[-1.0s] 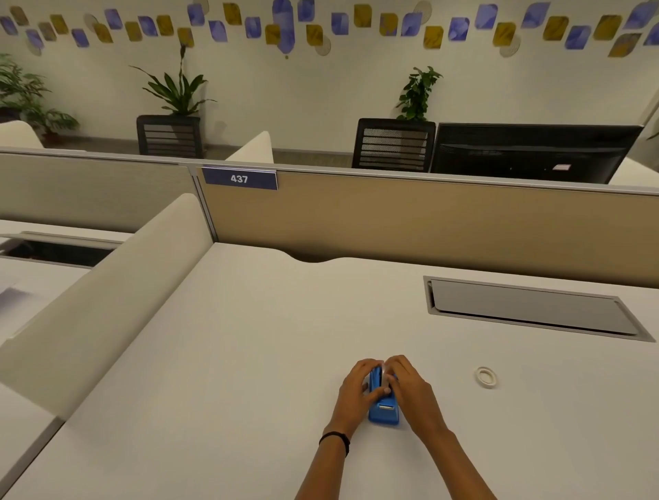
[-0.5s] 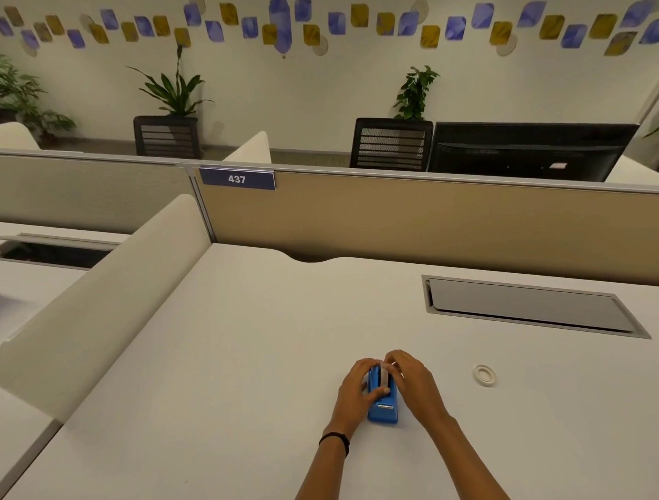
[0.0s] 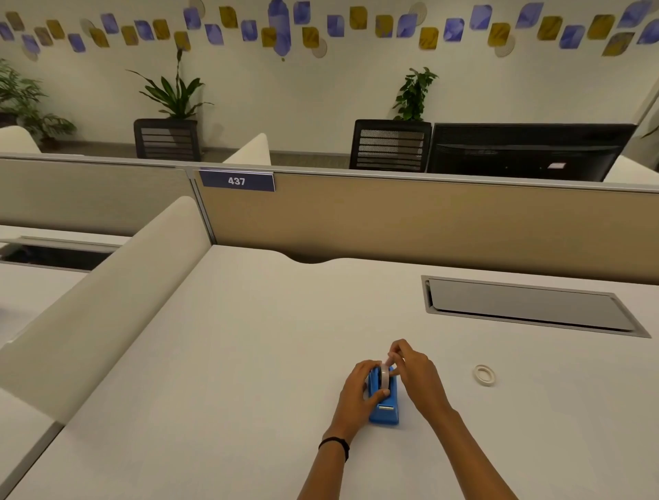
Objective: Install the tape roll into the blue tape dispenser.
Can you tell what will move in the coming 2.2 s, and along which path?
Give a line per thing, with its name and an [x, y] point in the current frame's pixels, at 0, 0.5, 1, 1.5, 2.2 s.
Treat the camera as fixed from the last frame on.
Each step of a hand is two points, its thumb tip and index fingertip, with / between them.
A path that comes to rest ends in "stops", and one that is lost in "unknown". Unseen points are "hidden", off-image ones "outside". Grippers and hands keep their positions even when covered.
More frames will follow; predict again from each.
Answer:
left hand: [389, 385]/[381, 363] [372, 374]/[378, 364] stops
right hand: [393, 355]/[393, 361] [389, 370]/[392, 370] [382, 398]/[384, 398] [380, 405]/[381, 404] [377, 415]/[380, 406]

